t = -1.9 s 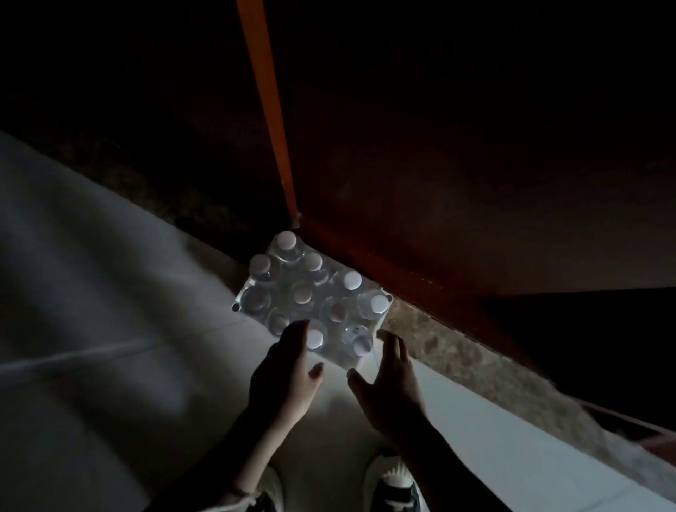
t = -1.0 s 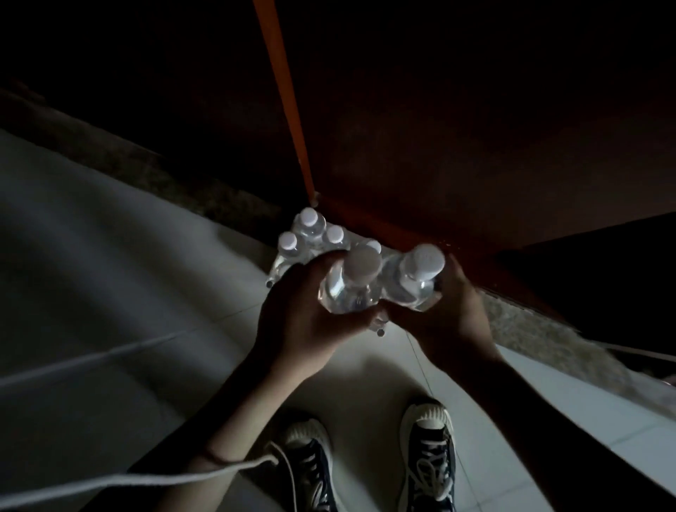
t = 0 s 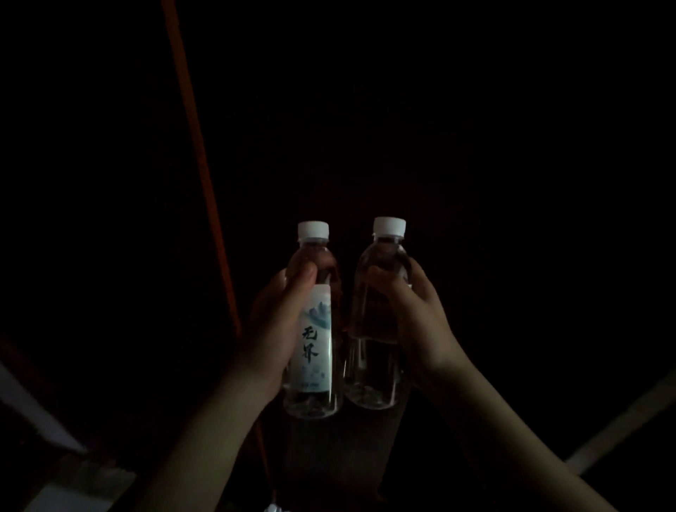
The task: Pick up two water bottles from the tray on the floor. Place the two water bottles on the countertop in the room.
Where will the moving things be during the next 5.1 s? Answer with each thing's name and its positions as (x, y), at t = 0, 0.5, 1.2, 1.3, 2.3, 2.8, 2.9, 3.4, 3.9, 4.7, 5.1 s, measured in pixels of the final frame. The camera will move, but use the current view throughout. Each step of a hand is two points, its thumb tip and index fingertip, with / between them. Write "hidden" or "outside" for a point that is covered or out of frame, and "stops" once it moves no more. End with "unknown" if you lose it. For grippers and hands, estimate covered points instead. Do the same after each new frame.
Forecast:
clear water bottle with white cap: (313, 322) outside hidden hidden hidden hidden outside outside outside outside outside
clear water bottle with white cap: (379, 315) outside hidden hidden hidden hidden hidden outside outside outside outside
left hand: (313, 264)/(334, 268) outside unknown
right hand: (371, 270)/(367, 257) outside unknown

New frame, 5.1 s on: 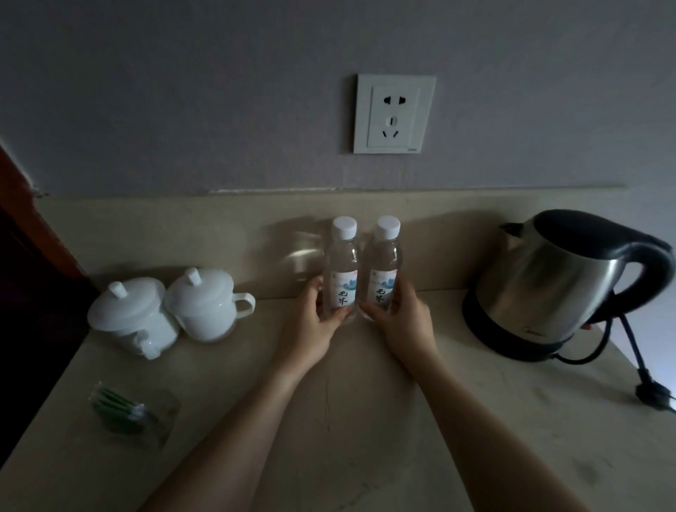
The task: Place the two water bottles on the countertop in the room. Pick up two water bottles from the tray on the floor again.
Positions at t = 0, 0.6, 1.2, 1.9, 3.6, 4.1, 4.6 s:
left hand: (352, 307)/(341, 278) (331, 323)/(309, 309) unknown
right hand: (362, 306)/(380, 285) (386, 297)/(406, 278) unknown

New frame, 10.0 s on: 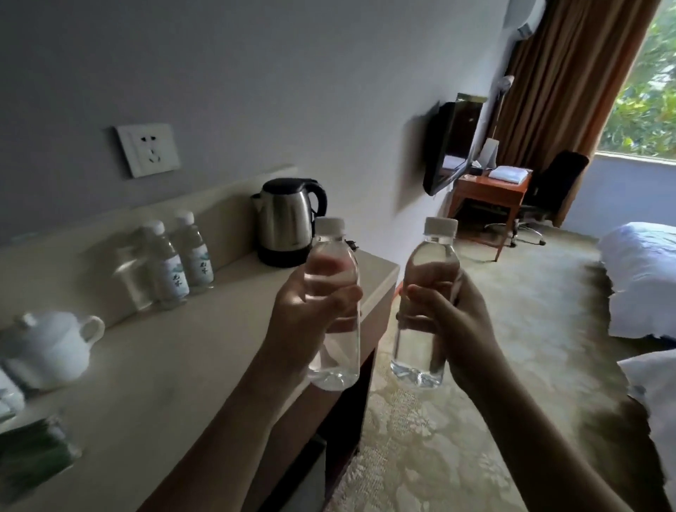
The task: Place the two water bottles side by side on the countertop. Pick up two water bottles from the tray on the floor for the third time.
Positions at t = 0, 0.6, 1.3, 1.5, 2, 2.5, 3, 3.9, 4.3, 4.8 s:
clear water bottle with white cap: (333, 306) (222, 251) (205, 281) (200, 288) (161, 293) (129, 284) (133, 277) (138, 273) (138, 273) hidden
clear water bottle with white cap: (428, 304) (277, 231) (253, 245) (250, 251) (244, 253) (222, 240) (218, 240) (222, 231) hidden hidden
left hand: (359, 295)/(349, 273) (236, 248)/(213, 238) (217, 280)/(192, 281) (217, 290)/(186, 291) (193, 309)/(151, 309) (154, 313)/(128, 305) (165, 299)/(131, 293) (190, 292)/(140, 293) outside unknown
right hand: (406, 294)/(414, 280) (264, 235)/(268, 222) (241, 255)/(247, 235) (237, 262)/(245, 239) (242, 283)/(244, 258) (218, 273)/(228, 253) (219, 275)/(223, 254) (223, 254)/(235, 244) (107, 389)/(77, 380) unknown

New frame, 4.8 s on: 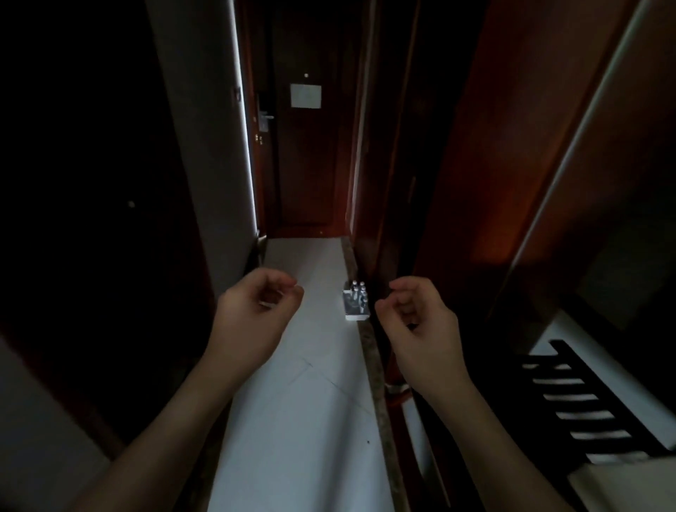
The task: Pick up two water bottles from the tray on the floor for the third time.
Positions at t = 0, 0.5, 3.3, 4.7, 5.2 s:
clear water bottle with white cap: hidden hidden (348, 301) (345, 292) (353, 240)
clear water bottle with white cap: hidden hidden (364, 299) (362, 292) (367, 243)
left hand: (298, 288)/(298, 286) (305, 226)/(304, 222) (346, 299)/(348, 298) (345, 291)/(338, 291) unknown
right hand: (376, 303)/(385, 290) (349, 229)/(356, 221) (358, 298)/(370, 300) (356, 293)/(364, 291) unknown

